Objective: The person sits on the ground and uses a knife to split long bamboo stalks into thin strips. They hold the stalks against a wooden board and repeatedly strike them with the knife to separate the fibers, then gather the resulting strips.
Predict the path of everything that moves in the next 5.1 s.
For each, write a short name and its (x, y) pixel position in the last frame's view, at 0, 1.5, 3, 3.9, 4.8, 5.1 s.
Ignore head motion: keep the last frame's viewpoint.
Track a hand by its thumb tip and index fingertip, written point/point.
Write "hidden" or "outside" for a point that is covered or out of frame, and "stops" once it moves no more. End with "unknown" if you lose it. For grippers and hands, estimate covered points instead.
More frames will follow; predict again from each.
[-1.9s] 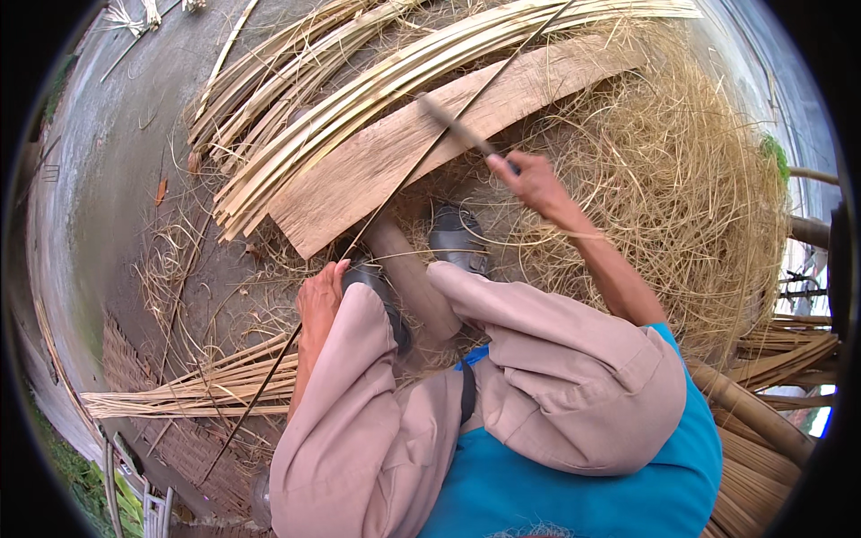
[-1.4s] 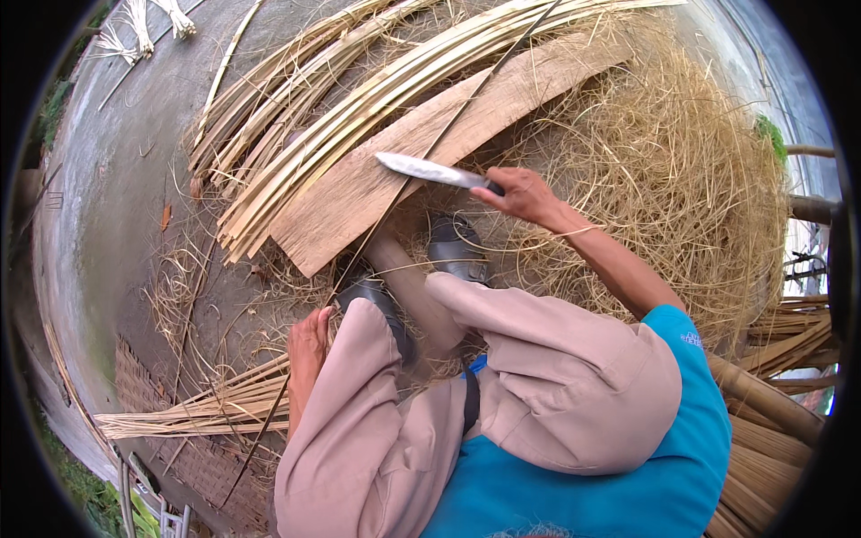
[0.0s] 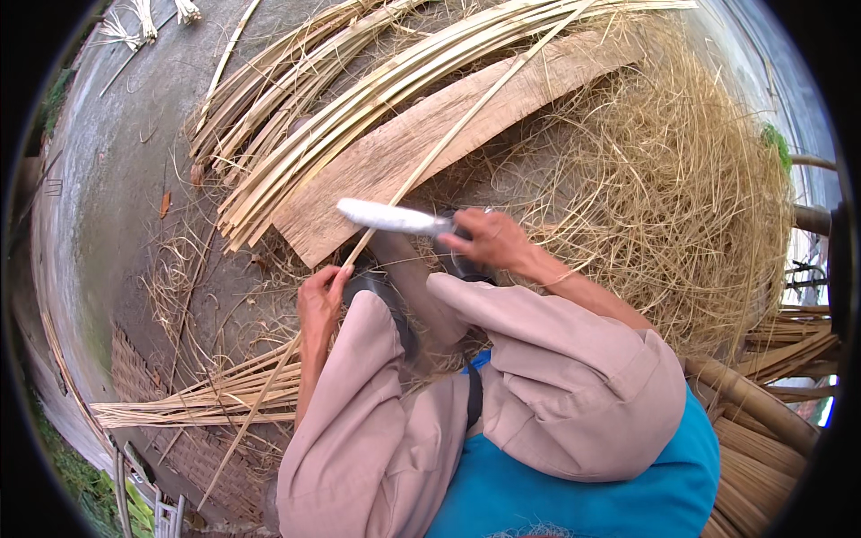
knife with black handle: (410, 221) (427, 219) (505, 106) (580, 79) (518, 112) (408, 237)
long thin bamboo strip: (367, 237) (370, 235) (373, 240) (366, 262) (376, 244) (373, 238)
left hand: (347, 265)/(345, 272) (334, 275)/(323, 301) (341, 299)/(338, 313) (292, 399)/(291, 393) (362, 268)/(353, 250) (365, 256)/(361, 239)
right hand: (455, 220)/(479, 221) (472, 204)/(495, 210) (508, 142)/(525, 158) (574, 91)/(585, 117) (515, 140)/(525, 164) (448, 233)/(473, 235)

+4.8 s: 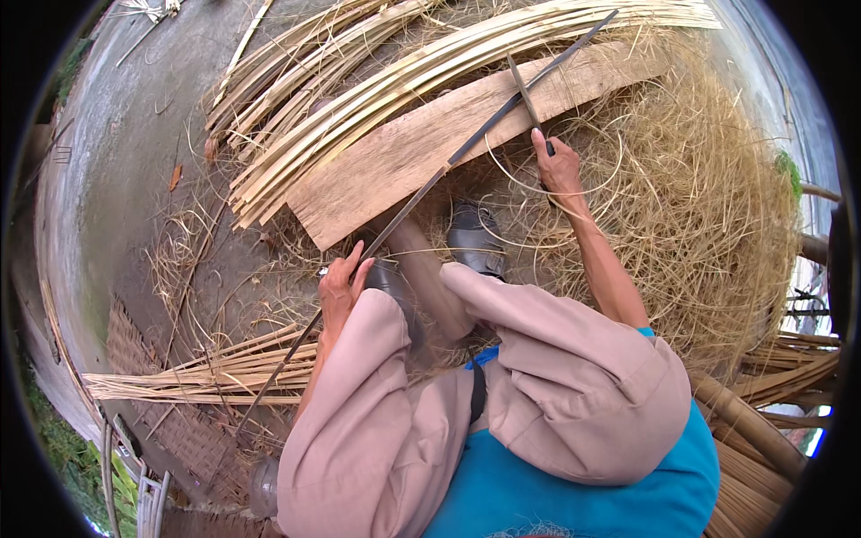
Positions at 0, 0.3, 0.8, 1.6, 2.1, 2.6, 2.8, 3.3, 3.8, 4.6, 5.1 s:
knife with black handle: (531, 112) (416, 231) (491, 147) (604, 92) (436, 232) (473, 171) (546, 111) (512, 133) (458, 210) (525, 102) (464, 206)
long thin bamboo strip: (383, 237) (381, 230) (387, 226) (361, 240) (386, 225) (380, 230) (371, 243) (349, 263) (375, 251) (363, 258) (380, 235)
left hand: (368, 260)/(360, 241) (372, 248)/(368, 231) (360, 259)/(358, 245) (295, 327)/(296, 317) (380, 238)/(367, 258) (358, 264)/(348, 282) (326, 305)/(321, 319) (290, 361)/(279, 352) (370, 261)/(367, 277) (334, 308)/(338, 304) (378, 244)/(375, 238)
right hand: (527, 139)/(535, 164) (456, 229)/(481, 232) (493, 190)/(511, 204) (599, 96)/(607, 126) (479, 229)/(494, 226) (508, 183)/(531, 198) (544, 143)/(560, 166) (531, 163)/(548, 176) (503, 210)/(525, 215) (533, 120)/(549, 147) (479, 248)/(501, 245)

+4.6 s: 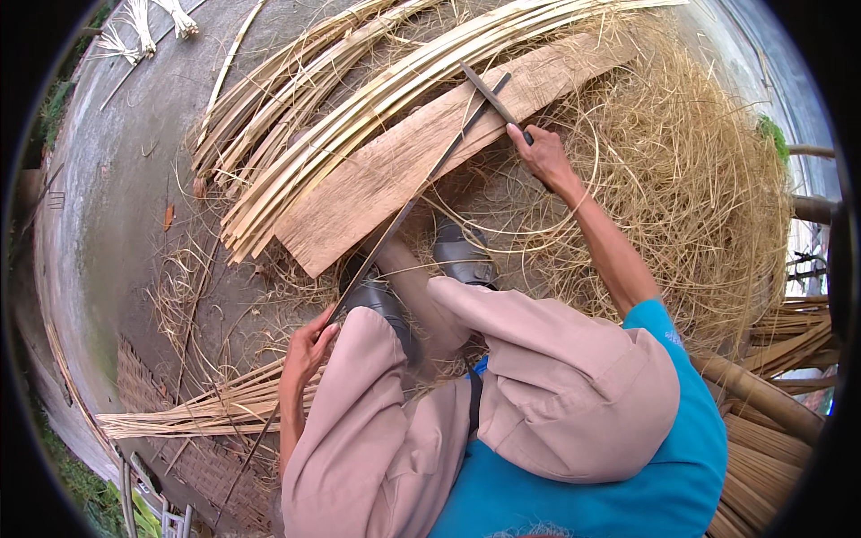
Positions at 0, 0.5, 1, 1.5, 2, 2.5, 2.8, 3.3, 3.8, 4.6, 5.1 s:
knife with black handle: (500, 108) (449, 218) (475, 159) (450, 169) (454, 175) (429, 226) (484, 122) (468, 151) (423, 235) (484, 128) (466, 165)
long thin bamboo strip: (357, 278) (370, 254) (374, 253) (376, 262) (371, 265) (369, 269) (378, 264) (375, 267) stops
left hand: (333, 329)/(336, 325) (368, 264)/(366, 258) (373, 254)/(370, 247) (375, 260)/(376, 281) (372, 259)/(369, 278) (366, 263)/(362, 294) (375, 265)/(374, 297) (371, 267)/(372, 299) (366, 270)/(359, 298) (362, 276)/(357, 305) (362, 276)/(356, 308)
right hand: (509, 125)/(529, 150) (469, 258)/(490, 252) (503, 179)/(521, 193) (479, 195)/(496, 208) (498, 176)/(517, 184) (471, 216)/(494, 217) (499, 144)/(518, 164) (499, 161)/(518, 178) (466, 233)/(486, 235) (502, 153)/(520, 175) (505, 164)/(525, 178)

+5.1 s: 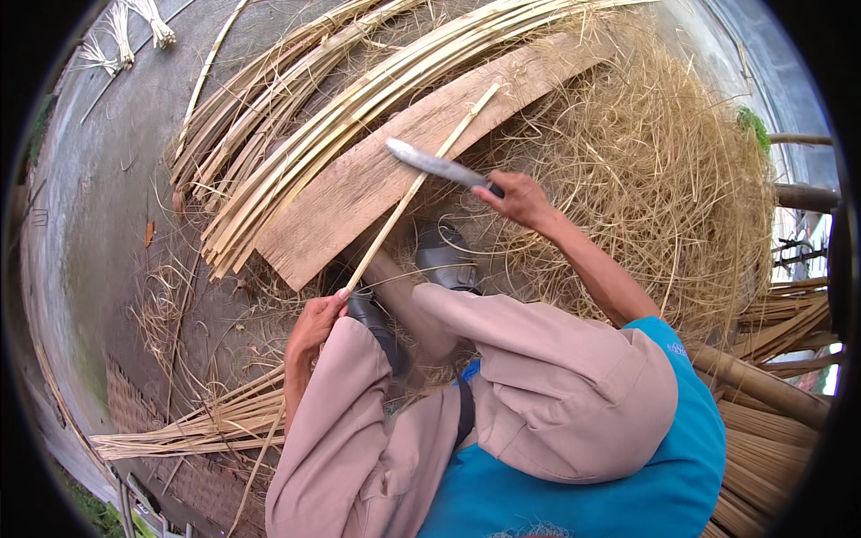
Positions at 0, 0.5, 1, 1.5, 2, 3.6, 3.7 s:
knife with black handle: (448, 169) (510, 118) (506, 105) (447, 142) (401, 215) (532, 105) (532, 104)
long thin bamboo strip: (355, 278) (342, 282) (329, 292) (350, 260) (349, 260) (313, 265) (307, 262)
left hand: (346, 285)/(342, 318) (334, 289)/(332, 320) (309, 319)/(315, 341) (345, 261)/(345, 287) (347, 259)/(346, 289) (300, 292)/(294, 320) (292, 288)/(283, 317)
right hand: (487, 167)/(508, 181) (508, 142)/(523, 166) (501, 123)/(519, 147) (470, 170)/(489, 180) (438, 221)/(462, 222) (524, 115)/(548, 95) (520, 113)/(545, 80)

